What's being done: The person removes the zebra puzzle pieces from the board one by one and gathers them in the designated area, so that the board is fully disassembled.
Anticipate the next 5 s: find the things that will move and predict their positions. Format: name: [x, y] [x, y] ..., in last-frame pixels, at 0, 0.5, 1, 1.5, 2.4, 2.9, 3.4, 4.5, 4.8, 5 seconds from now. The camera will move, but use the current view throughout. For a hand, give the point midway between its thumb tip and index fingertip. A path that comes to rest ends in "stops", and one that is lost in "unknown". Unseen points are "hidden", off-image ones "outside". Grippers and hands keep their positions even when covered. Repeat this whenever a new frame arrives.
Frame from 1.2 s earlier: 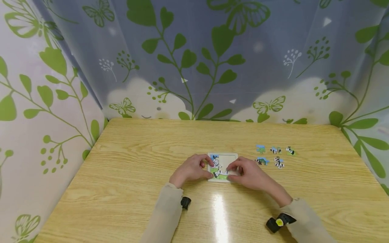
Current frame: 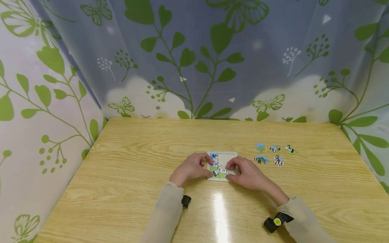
green puzzle piece with zebra legs: [222, 173] [223, 174] [232, 170] [250, 165] [286, 161] [294, 162] stops
left hand: [212, 168] [212, 168] [212, 168] [212, 168] [212, 168] [212, 168] [212, 168] [210, 155] stops
right hand: [226, 171] [227, 171] [236, 166] [253, 162] [287, 157] [293, 157] [293, 156] [254, 154] [239, 155] [231, 155]

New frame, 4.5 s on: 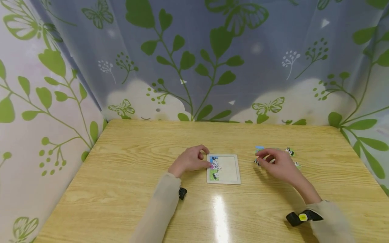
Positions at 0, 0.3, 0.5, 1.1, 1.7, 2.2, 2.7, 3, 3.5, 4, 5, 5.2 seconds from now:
blue corner puzzle piece with zebra ears: [214, 160] [214, 160] [214, 160] [214, 160] [213, 160] [213, 160] [214, 160] [214, 159] [213, 159] [222, 158] [259, 167] [262, 171]
left hand: [210, 158] [210, 158] [210, 158] [210, 158] [210, 159] [210, 159] [210, 159] [210, 159] [210, 159] [210, 159] [209, 166] [209, 167]
right hand: [254, 156] [238, 157] [230, 158] [218, 161] [217, 162] [217, 162] [217, 161] [217, 161] [217, 160] [225, 159] [259, 167] [262, 171]

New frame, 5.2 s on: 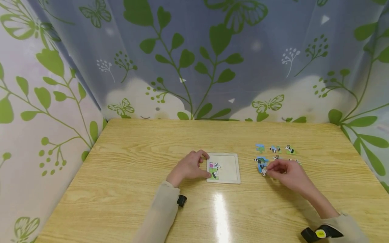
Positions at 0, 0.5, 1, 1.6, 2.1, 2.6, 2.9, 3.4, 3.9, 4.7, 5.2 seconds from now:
puzzle piece with pink zebra muzzle: [215, 165] [215, 165] [215, 165] [215, 165] [215, 165] [214, 165] [214, 165] [214, 164] [214, 164] [225, 161] [243, 162]
right hand: [263, 169] [264, 172] [256, 166] [233, 162] [219, 162] [216, 165] [216, 164] [217, 164] [217, 163] [227, 160] [244, 160]

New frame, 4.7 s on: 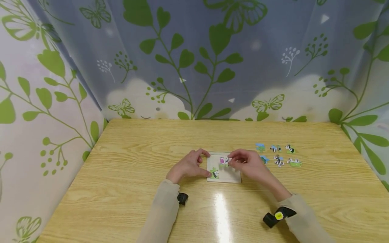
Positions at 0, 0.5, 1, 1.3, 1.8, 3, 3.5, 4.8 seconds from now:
puzzle piece with pink zebra muzzle: [225, 161] [243, 161] [260, 165] [270, 169] [280, 173] stops
right hand: [228, 159] [244, 160] [261, 163] [270, 166] [278, 169] [275, 165] [253, 163] [219, 167]

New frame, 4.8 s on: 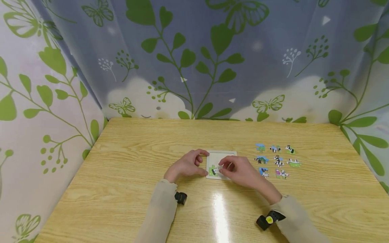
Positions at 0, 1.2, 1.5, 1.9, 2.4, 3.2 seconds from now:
green corner puzzle piece with zebra hoof: [213, 171] [214, 170] [218, 170] [226, 169] [244, 168] hidden
right hand: [219, 166] [218, 168] [221, 167] [229, 166] [245, 164] unknown

